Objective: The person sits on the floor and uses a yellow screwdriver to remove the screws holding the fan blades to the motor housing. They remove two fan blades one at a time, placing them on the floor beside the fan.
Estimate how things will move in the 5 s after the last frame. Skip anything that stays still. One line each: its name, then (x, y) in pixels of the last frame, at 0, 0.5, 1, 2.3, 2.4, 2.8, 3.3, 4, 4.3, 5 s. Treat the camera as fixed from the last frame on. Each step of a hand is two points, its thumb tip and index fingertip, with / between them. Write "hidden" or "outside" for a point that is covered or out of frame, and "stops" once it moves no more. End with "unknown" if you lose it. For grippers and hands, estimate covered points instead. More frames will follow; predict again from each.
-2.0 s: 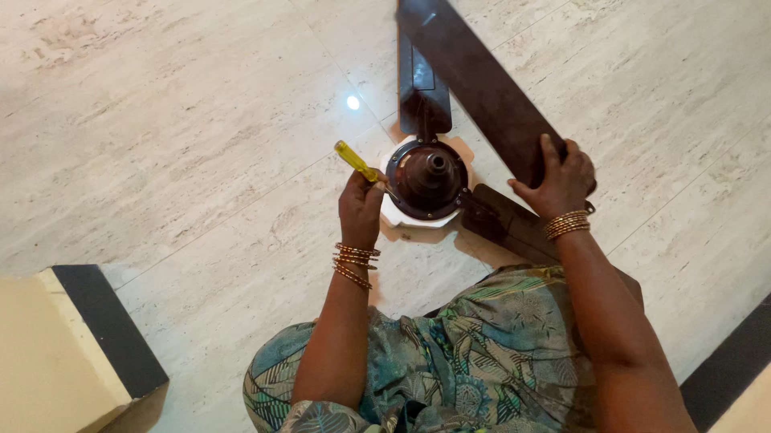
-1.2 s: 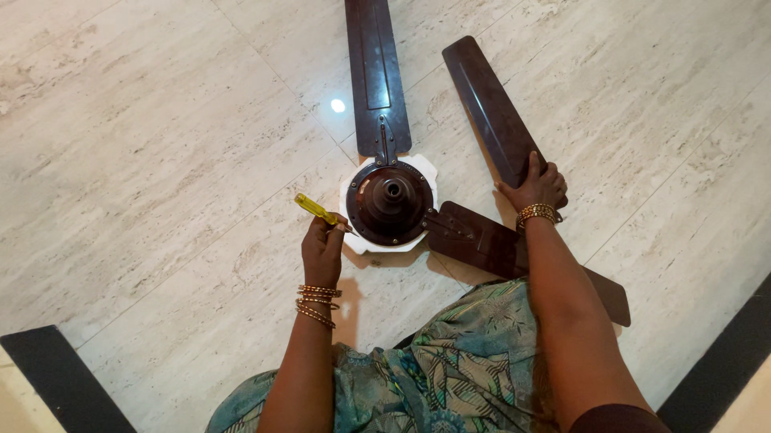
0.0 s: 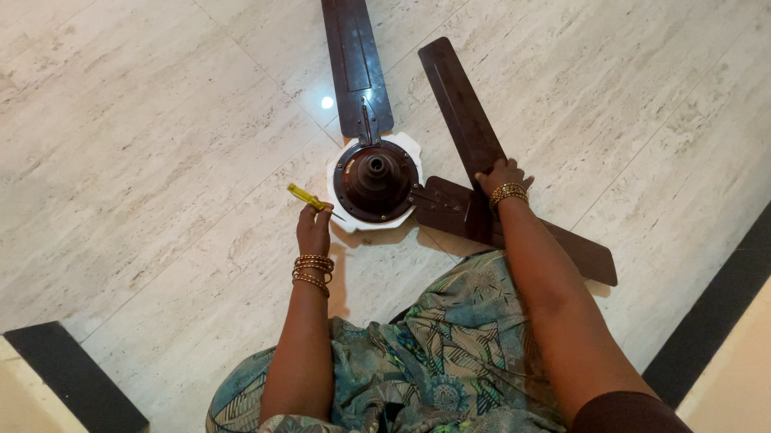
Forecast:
yellow screwdriver: (311, 200) (316, 206) (315, 209) (295, 232) (292, 230) (301, 231) (313, 229) (382, 231) (411, 176) (393, 185)
brown ceiling fan motor with two blades: (376, 180) (376, 180) (372, 182) (346, 221) (346, 220) (352, 218) (348, 227) (348, 209) stops
white foam base: (347, 223) (347, 223) (346, 225) (329, 270) (330, 269) (340, 266) (337, 269) (319, 252) stops
left hand: (327, 208)/(328, 205) (329, 210)/(333, 211) (330, 216)/(335, 216) (306, 245)/(300, 249) (303, 245)/(299, 251) (311, 247)/(310, 251) (319, 244)/(316, 238) (381, 245)/(379, 233) (381, 222)/(383, 208) (361, 208)/(364, 197)
right hand: (477, 176)/(501, 162) (397, 210)/(397, 203) (425, 175)/(421, 157) (397, 206)/(378, 184) (396, 207)/(378, 180) (399, 205)/(381, 181) (388, 231)/(383, 198) (386, 235)/(377, 217) (412, 174)/(411, 159) (391, 188)/(390, 171)

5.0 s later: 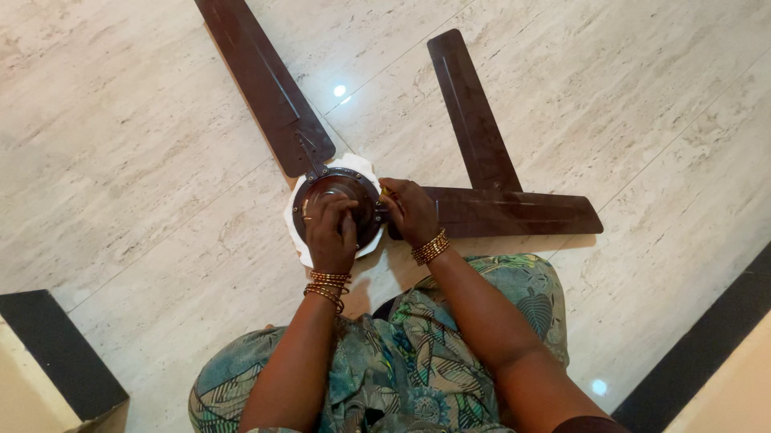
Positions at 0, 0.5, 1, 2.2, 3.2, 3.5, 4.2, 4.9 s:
left hand: (348, 216)/(352, 204) (348, 213)/(322, 185) stops

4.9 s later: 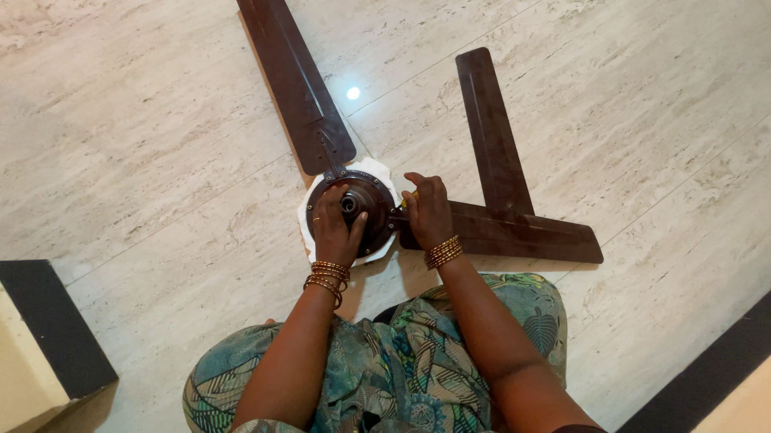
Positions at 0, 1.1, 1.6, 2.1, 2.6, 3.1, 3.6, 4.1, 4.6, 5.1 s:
yellow screwdriver: (408, 198) (400, 206) (398, 213) (408, 206) (400, 210) (398, 212) (396, 211) (401, 207) (405, 203) (404, 200)
right hand: (404, 193)/(409, 175) (401, 209)/(396, 195) (389, 220)/(388, 205) (391, 205)/(406, 200) (401, 212)/(395, 197) (396, 217)/(393, 202) (388, 219)/(399, 205) (396, 207)/(393, 194) (401, 201)/(405, 191) (398, 204)/(404, 189)

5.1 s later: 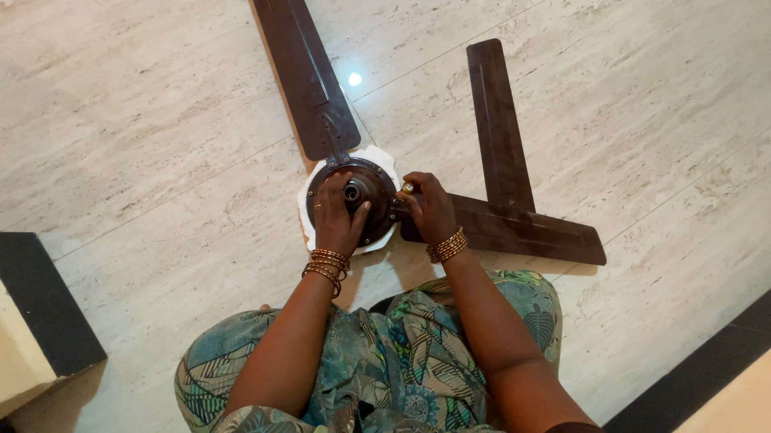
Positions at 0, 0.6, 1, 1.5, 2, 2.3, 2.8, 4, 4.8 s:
left hand: (367, 205)/(348, 174) (368, 205)/(347, 174) (369, 205)/(347, 174) (369, 203)/(348, 173) (369, 204)/(348, 174) (368, 204)/(347, 173) (369, 204)/(348, 174) (368, 204)/(348, 174) (383, 207)/(383, 186)
right hand: (400, 193)/(408, 178) (409, 192)/(405, 174) (404, 190)/(409, 178) (403, 194)/(406, 173) (406, 189)/(414, 166) (404, 198)/(405, 173) (404, 187)/(411, 163) (403, 188)/(412, 167) (400, 193)/(403, 177)

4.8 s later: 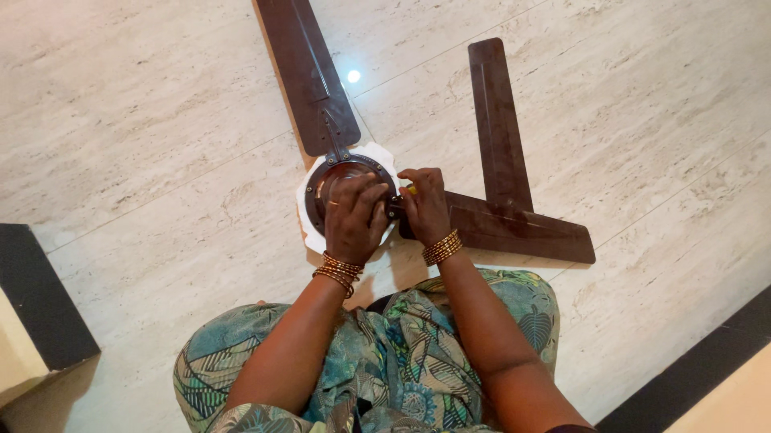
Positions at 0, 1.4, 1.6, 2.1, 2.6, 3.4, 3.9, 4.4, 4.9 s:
yellow screwdriver: (408, 191) (403, 196) (401, 199) (389, 198) (396, 195) stops
left hand: (383, 204)/(383, 184) (397, 203)/(403, 182) (397, 203)/(402, 183) (396, 199)/(379, 194) (392, 203)/(400, 182) (396, 203)/(389, 188) (397, 205)/(390, 189) (390, 205)/(400, 183) (389, 203)/(396, 185)
right hand: (400, 191)/(403, 174) (400, 202)/(413, 155) (398, 203)/(415, 153) (394, 209)/(392, 191) (396, 203)/(389, 173) (395, 208)/(392, 187) (396, 207)/(392, 187) (396, 205)/(388, 171) (395, 203)/(391, 183)

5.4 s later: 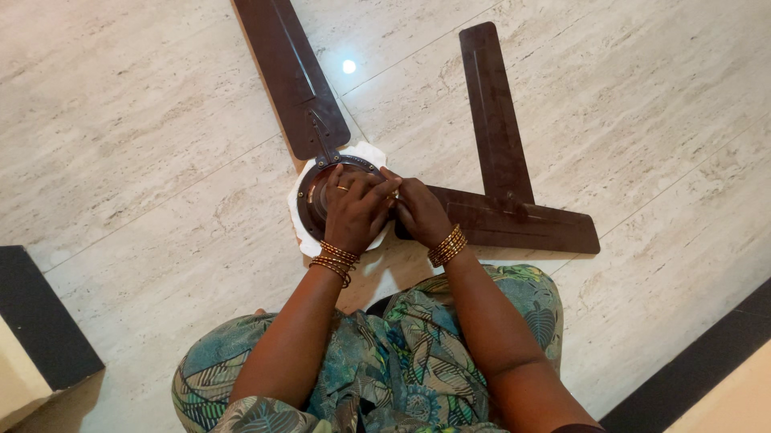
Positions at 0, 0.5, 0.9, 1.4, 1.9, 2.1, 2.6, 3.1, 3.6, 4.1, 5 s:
left hand: (391, 201)/(396, 182) (388, 197)/(394, 180) (395, 200)/(386, 189) (393, 203)/(394, 190) (391, 206)/(392, 193) (390, 207)/(390, 194) (392, 215)/(397, 204) (395, 212)/(379, 201) (391, 212)/(393, 197) (392, 213)/(394, 194) (393, 210)/(399, 194)
right hand: (396, 201)/(386, 171) (396, 202)/(392, 178) (393, 203)/(386, 176) (393, 210)/(396, 193) (391, 210)/(397, 200) (392, 211)/(396, 198) (400, 219)/(394, 205) (390, 217)/(390, 203) stops

